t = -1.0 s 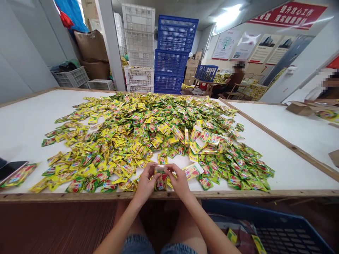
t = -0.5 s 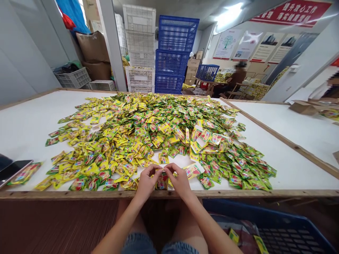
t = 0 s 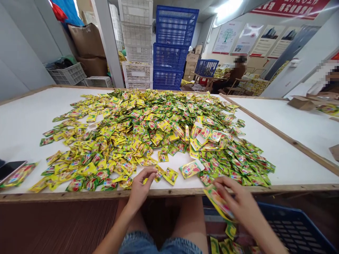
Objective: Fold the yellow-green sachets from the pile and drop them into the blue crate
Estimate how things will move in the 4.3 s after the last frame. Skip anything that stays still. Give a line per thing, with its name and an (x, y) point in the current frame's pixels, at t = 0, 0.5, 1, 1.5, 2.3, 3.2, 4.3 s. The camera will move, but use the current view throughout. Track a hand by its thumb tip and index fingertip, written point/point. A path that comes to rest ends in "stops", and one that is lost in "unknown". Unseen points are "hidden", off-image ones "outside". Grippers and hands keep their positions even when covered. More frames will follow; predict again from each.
small yellow-green carton: (191, 169) (179, 172) (142, 171) (149, 170) (141, 176) (156, 181) (159, 178)
bunch of yellow-green sachets: hidden (162, 156) (162, 156) (160, 159) (157, 153) (157, 163) hidden
left hand: (156, 175)/(159, 171) (165, 177)/(165, 167) (146, 164)/(148, 160) (152, 166)/(153, 163) (145, 169)/(148, 165) (165, 171)/(163, 169) (160, 170)/(161, 168)
right hand: (211, 185)/(209, 186) (185, 169)/(186, 170) (166, 154)/(164, 146) (159, 166)/(156, 159) (155, 155)/(157, 149) (157, 163)/(157, 162) (164, 169)/(163, 171)

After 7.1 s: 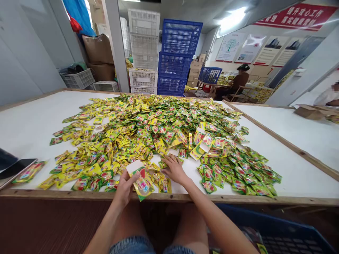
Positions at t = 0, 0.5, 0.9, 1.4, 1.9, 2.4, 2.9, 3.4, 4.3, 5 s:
small yellow-green carton: (142, 183) (146, 188) (148, 194) (150, 192) (157, 181) (159, 182) (161, 180) (157, 181) (158, 182) (240, 232)
bunch of yellow-green sachets: (164, 164) (166, 159) (166, 162) (170, 152) (160, 158) (158, 166) hidden hidden hidden hidden
left hand: (141, 173)/(139, 164) (146, 175)/(145, 169) (147, 178)/(147, 175) (155, 177)/(157, 171) (167, 173)/(164, 168) (170, 177)/(165, 171) (167, 176)/(161, 163) (159, 175)/(159, 173) (156, 173)/(157, 170) (152, 175)/(154, 171)
right hand: (163, 170)/(162, 160) (168, 158)/(168, 157) (164, 167)/(166, 158) (170, 156)/(168, 149) (164, 158)/(162, 154) (159, 166)/(156, 165) (165, 173)/(161, 172) (162, 173)/(161, 173) (161, 171)/(159, 172) (207, 181)/(205, 182)

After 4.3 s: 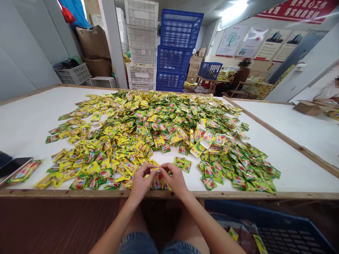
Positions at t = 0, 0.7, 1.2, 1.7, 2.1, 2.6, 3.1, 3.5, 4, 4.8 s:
small yellow-green carton: (158, 180) (242, 229) hidden hidden hidden hidden hidden hidden hidden hidden
small yellow-green carton: (199, 147) (199, 147) (200, 150) (141, 177) (143, 177) (152, 178) (155, 182) (157, 182) (165, 180) (166, 181)
bunch of yellow-green sachets: hidden (173, 168) (173, 168) (170, 168) (175, 164) (173, 168) (167, 159) (161, 164) (165, 167) hidden
left hand: (156, 171)/(157, 168) (153, 173)/(154, 169) (153, 172)/(154, 168) (149, 172)/(148, 167) (150, 173)/(149, 168) (158, 173)/(157, 167) (163, 175)/(162, 172) (167, 176)/(165, 173) (174, 175)/(173, 169) (164, 176)/(164, 173)
right hand: (161, 169)/(159, 170) (208, 178)/(206, 179) (202, 159)/(200, 152) (167, 177)/(165, 173) (177, 162)/(180, 160) (172, 166)/(178, 167) (171, 159)/(178, 156) (164, 163)/(160, 160) (168, 164)/(167, 164) (171, 173)/(169, 169)

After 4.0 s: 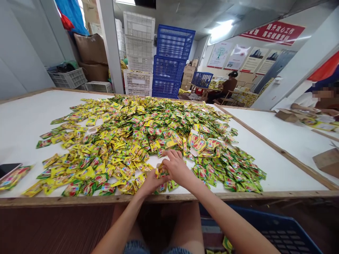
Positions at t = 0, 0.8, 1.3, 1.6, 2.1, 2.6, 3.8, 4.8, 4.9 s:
small yellow-green carton: (161, 183) (162, 184) (162, 184) (163, 182) (185, 187) hidden hidden hidden hidden
small yellow-green carton: (185, 145) (185, 145) (185, 145) (185, 145) (185, 145) (187, 146) (142, 171) (149, 173) (153, 173)
bunch of yellow-green sachets: hidden hidden hidden hidden hidden hidden (166, 149) (166, 156) (166, 155)
left hand: (169, 178)/(168, 172) (161, 179)/(161, 176) (162, 178)/(163, 176) (162, 174)/(163, 173) (157, 180)/(158, 172) (158, 178)/(159, 175) (146, 171)/(146, 168) (153, 172)/(153, 171) (157, 173)/(157, 173)
right hand: (164, 167)/(163, 167) (167, 176)/(165, 172) (167, 177)/(163, 175) (167, 172)/(165, 173) (191, 179)/(185, 179) (180, 159)/(181, 151) (167, 150)/(167, 149) (165, 155)/(165, 152) (167, 153)/(165, 150)

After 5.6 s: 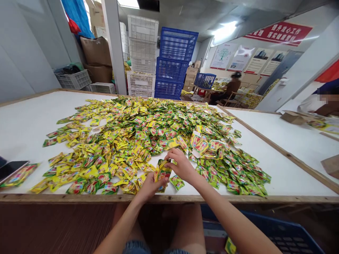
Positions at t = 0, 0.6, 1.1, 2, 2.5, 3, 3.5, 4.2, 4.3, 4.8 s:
small yellow-green carton: (182, 143) (182, 143) (182, 143) (182, 143) (182, 143) (182, 143) (182, 143) (182, 143) (185, 143) (157, 172)
left hand: (168, 178)/(167, 179) (169, 178)/(169, 177) (171, 179)/(170, 177) (168, 181)/(165, 172) (162, 178)/(161, 174) (161, 176)/(162, 175) (160, 176)/(162, 175) (160, 178)/(161, 174) (157, 177)/(158, 174) (151, 164)/(159, 171)
right hand: (166, 164)/(166, 162) (170, 166)/(170, 167) (168, 169)/(170, 166) (166, 171)/(166, 170) (168, 176)/(166, 172) (165, 176)/(163, 175) (165, 176)/(163, 175) (197, 167)/(194, 165) (183, 154)/(182, 152) (167, 176)/(162, 178)

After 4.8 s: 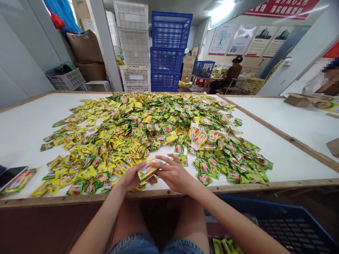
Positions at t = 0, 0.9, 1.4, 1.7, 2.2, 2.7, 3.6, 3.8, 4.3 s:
small yellow-green carton: (148, 171) (147, 172) (153, 178) (161, 177) (159, 179) (160, 181) (163, 177) stops
bunch of green-yellow sachets: (176, 176) (176, 176) (178, 178) (175, 160) (164, 163) (161, 167) hidden hidden hidden
left hand: (146, 161)/(155, 167) (150, 172)/(151, 165) (160, 177)/(158, 172) (169, 179)/(166, 176) (169, 178)/(166, 177) (170, 179)/(166, 177) (171, 176)/(169, 172) (170, 171)/(169, 168) (169, 172)/(169, 168)
right hand: (163, 173)/(158, 175) (176, 171)/(176, 169) (179, 186)/(177, 176) (173, 158)/(175, 158) (165, 157)/(166, 157) (157, 164)/(160, 162) (161, 165)/(166, 166) (162, 163)/(166, 164) (161, 167)/(165, 172)

